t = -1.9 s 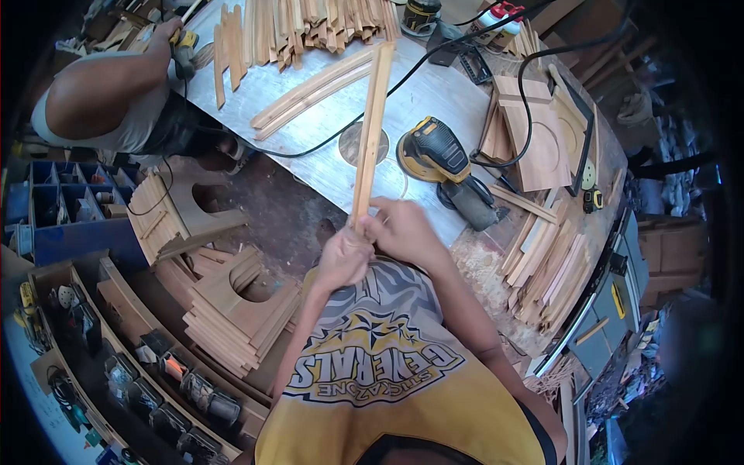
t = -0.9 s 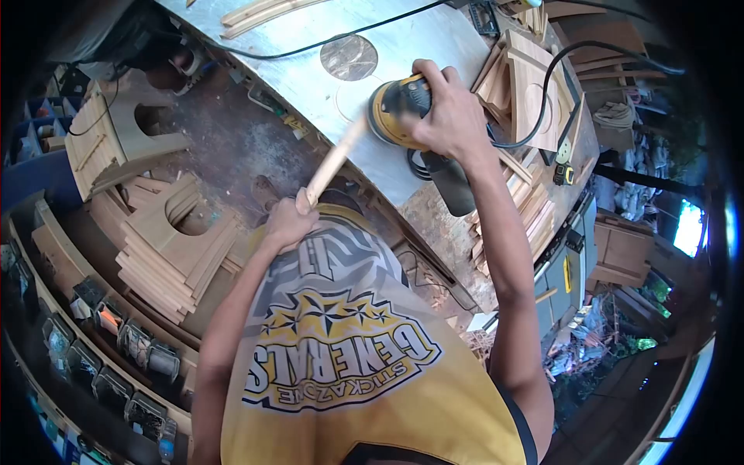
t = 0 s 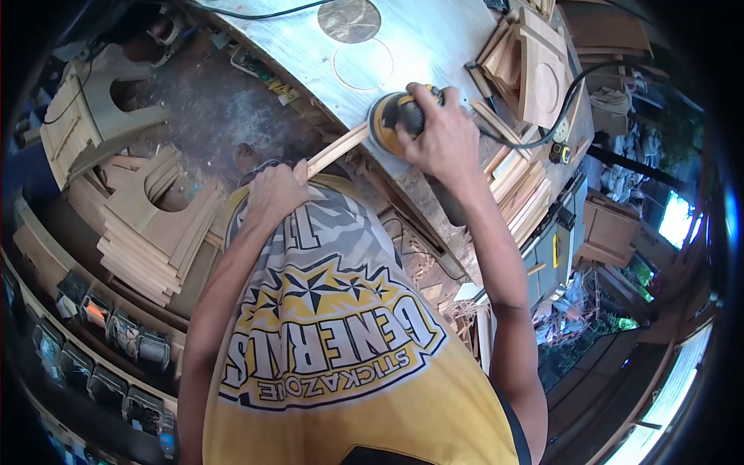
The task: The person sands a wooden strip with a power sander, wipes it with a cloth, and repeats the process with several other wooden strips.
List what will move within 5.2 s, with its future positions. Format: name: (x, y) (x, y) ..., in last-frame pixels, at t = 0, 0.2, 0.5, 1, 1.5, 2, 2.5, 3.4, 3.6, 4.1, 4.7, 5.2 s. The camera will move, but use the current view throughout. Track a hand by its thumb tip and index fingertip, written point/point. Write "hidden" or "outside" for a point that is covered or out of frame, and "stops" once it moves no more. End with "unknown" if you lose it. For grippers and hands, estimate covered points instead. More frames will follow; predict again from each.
yellow and black orbital sander: (401, 121) (395, 121) (363, 133) (436, 97) (450, 79) (423, 72) (428, 58) (346, 126) (354, 119) (347, 123) (436, 78) (416, 83)
pale grooved wooden strip: (350, 141) (352, 136) (361, 129) (353, 128) (349, 118) (339, 112) (345, 105) (363, 107) (366, 108) (371, 112) (339, 129) (333, 131)
small pinkish cloth: (301, 172) (302, 167) (303, 164) (292, 170) (286, 170) (288, 162) (289, 158) (312, 146) (312, 146) (318, 147) (282, 176) (277, 182)
left hand: (303, 165)/(291, 176) (303, 162)/(295, 169) (306, 159)/(299, 166) (296, 170)/(285, 174) (290, 170)/(278, 175) (293, 161)/(277, 171) (293, 158)/(283, 160) (322, 161)/(303, 155) (320, 163)/(302, 158) (322, 163)/(310, 149) (285, 180)/(278, 182) (276, 185)/(269, 187)
right hand: (404, 125)/(411, 90) (397, 128)/(404, 92) (362, 151)/(356, 112) (445, 91)/(461, 61) (461, 73)/(478, 42) (430, 62)/(441, 30) (434, 44)/(446, 13) (344, 141)/(344, 105) (354, 132)/(355, 95) (347, 137)/(345, 100) (443, 71)/(456, 40) (425, 72)/(441, 38)

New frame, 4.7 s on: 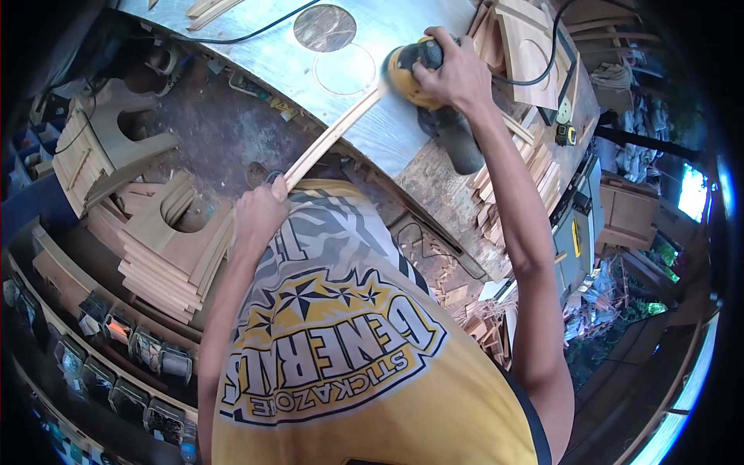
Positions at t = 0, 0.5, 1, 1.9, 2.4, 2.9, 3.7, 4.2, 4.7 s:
yellow and black orbital sander: (416, 72) (396, 80) (317, 129) (411, 42) (429, 64) (367, 87) (383, 69) (338, 116) (406, 47)
pale grooved wooden strip: (329, 136) (325, 139) (330, 119) (335, 67) (337, 122) (335, 127) (339, 127) (361, 104) (342, 127)
small pinkish cloth: (279, 187) (277, 194) (292, 171) (267, 215) (309, 186) (306, 172) (305, 172) (317, 155) (296, 178)
left hand: (281, 191)/(276, 193) (276, 197)/(270, 199) (297, 179)/(288, 172) (288, 186)/(272, 191) (324, 184)/(305, 190) (308, 181)/(299, 177) (306, 174)/(299, 176) (325, 169)/(310, 165) (308, 182)/(288, 182)
right hand: (419, 62)/(427, 29) (401, 66)/(410, 30) (320, 140)/(309, 100) (404, 33)/(416, 1) (430, 64)/(438, 21) (368, 96)/(354, 48) (386, 65)/(376, 21) (347, 127)/(325, 80) (410, 44)/(414, 5)

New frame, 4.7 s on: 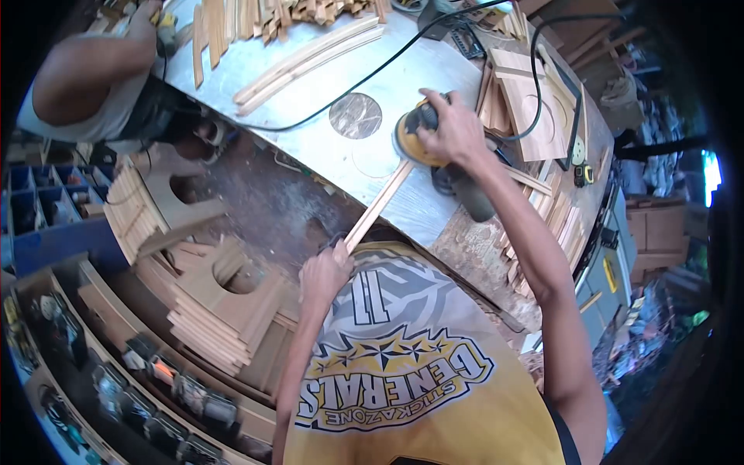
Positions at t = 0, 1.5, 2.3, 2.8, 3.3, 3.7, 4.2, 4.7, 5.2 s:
yellow and black orbital sander: (423, 131) (459, 108) (456, 116) (460, 114) (457, 121) (454, 123) (453, 131) (398, 176) (394, 191)
pale grooved wooden strip: (379, 206) (410, 132) (379, 136) (409, 144) (494, 148) (682, 227) (367, 204) (365, 221) (365, 221)
small pinkish cloth: (342, 252) (391, 127) (387, 113) (405, 152) (423, 125) (662, 213) (344, 231) (356, 234) (358, 232)
left hand: (352, 256)/(335, 256) (411, 115)/(394, 78) (371, 107)/(387, 108) (387, 119)/(399, 111) (402, 124)/(419, 95) (636, 201)/(645, 179) (351, 235)/(332, 230) (348, 242)/(338, 240) (345, 239)/(340, 239)
right hand: (425, 129)/(424, 90) (454, 112)/(459, 85) (447, 118)/(463, 96) (453, 117)/(463, 95) (449, 115)/(456, 87) (452, 114)/(459, 83) (452, 126)/(458, 94) (400, 179)/(391, 146) (398, 196)/(387, 163)

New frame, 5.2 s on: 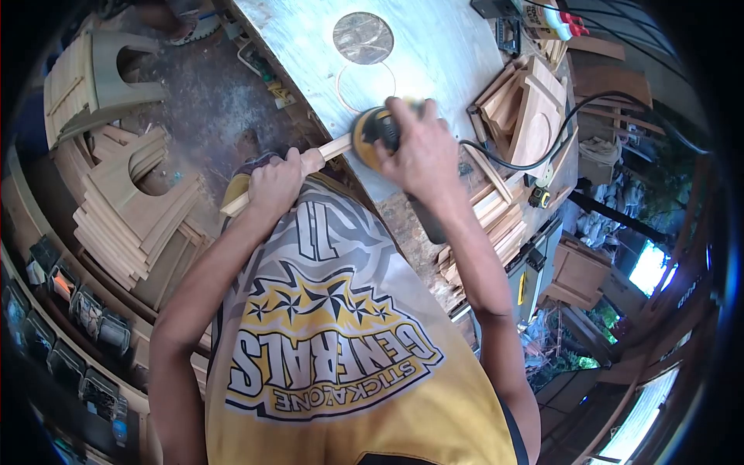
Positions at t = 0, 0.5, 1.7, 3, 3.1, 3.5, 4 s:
yellow and black orbital sander: (382, 135) (460, 117) (401, 131) (456, 75) (457, 69) (454, 66) (462, 79)
pale grooved wooden strip: (323, 152) (323, 154) (297, 166) outside stops
right hand: (383, 142)/(388, 103) (469, 111)/(490, 82) (398, 136)/(408, 96) (446, 77)/(479, 65) (447, 72)/(481, 62) (442, 69)/(476, 58) (451, 79)/(484, 68)

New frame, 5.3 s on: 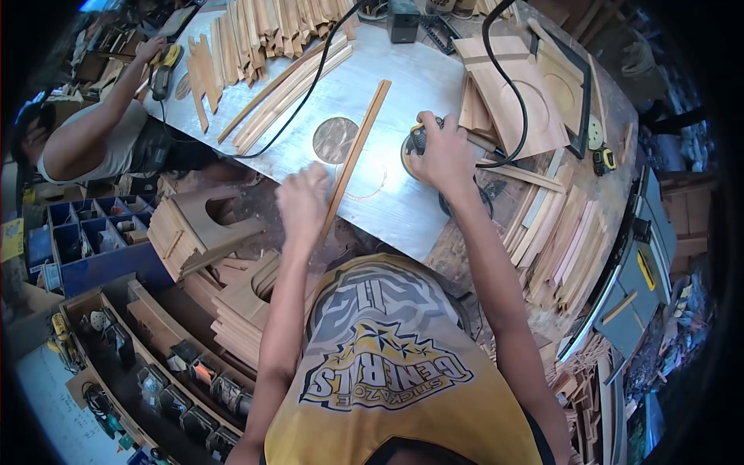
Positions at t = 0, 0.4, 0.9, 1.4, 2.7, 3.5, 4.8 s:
yellow and black orbital sander: (423, 149) (422, 147) (422, 149) (418, 168) (363, 228) (402, 160) (398, 180)
tan grooved wooden strip: (355, 155) (355, 149) (325, 159) (383, 203) (394, 205) (378, 219) (371, 221)
small pinkish cloth: (316, 181) (335, 201) (326, 211) (351, 259) (358, 254) (342, 266) (340, 263)
left hand: (326, 181)/(297, 166) (350, 206)/(312, 195) (340, 212)/(320, 217) (358, 261)/(354, 257) (366, 263)/(357, 266) (352, 275)/(342, 277) (342, 259)/(344, 266)
right hand: (417, 148)/(423, 120) (416, 149)/(422, 119) (417, 151)/(422, 121) (417, 170)/(421, 128) (369, 239)/(357, 216) (402, 156)/(402, 123) (397, 173)/(397, 138)

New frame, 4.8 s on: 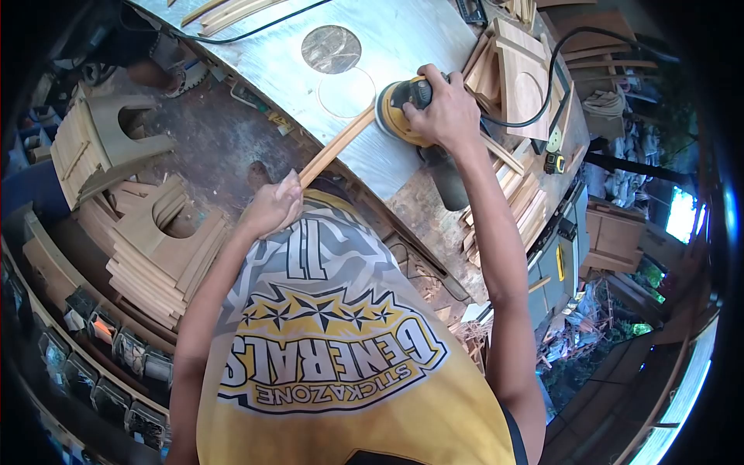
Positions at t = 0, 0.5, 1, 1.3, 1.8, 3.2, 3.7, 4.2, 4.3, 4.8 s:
yellow and black orbital sander: (407, 109) (362, 141) (358, 148) (338, 161) (343, 156) (406, 105) (415, 70) (420, 71) (420, 71) (390, 83)
tan grooved wooden strip: (336, 146) (353, 134) (358, 142) (363, 136) (365, 136) (333, 155) (225, 61) (252, 49) (251, 50) (311, 147)
small pinkish cloth: (291, 188) (301, 179) (306, 178) (308, 176) (313, 175) (292, 196) (191, 225) (213, 243) (212, 239) (263, 214)
left hand: (297, 183)/(292, 193) (308, 173)/(301, 186) (312, 175)/(309, 183) (308, 166)/(313, 184) (309, 161)/(307, 182) (301, 191)/(291, 203) (200, 211)/(201, 211) (220, 228)/(218, 227) (219, 225)/(220, 225) (272, 202)/(267, 222)
right hand: (410, 102)/(423, 70) (367, 151)/(366, 118) (364, 160)/(361, 130) (349, 175)/(340, 144) (349, 166)/(340, 136) (403, 102)/(413, 71) (409, 56)/(425, 28) (414, 61)/(428, 33) (416, 62)/(430, 34) (393, 77)/(400, 40)

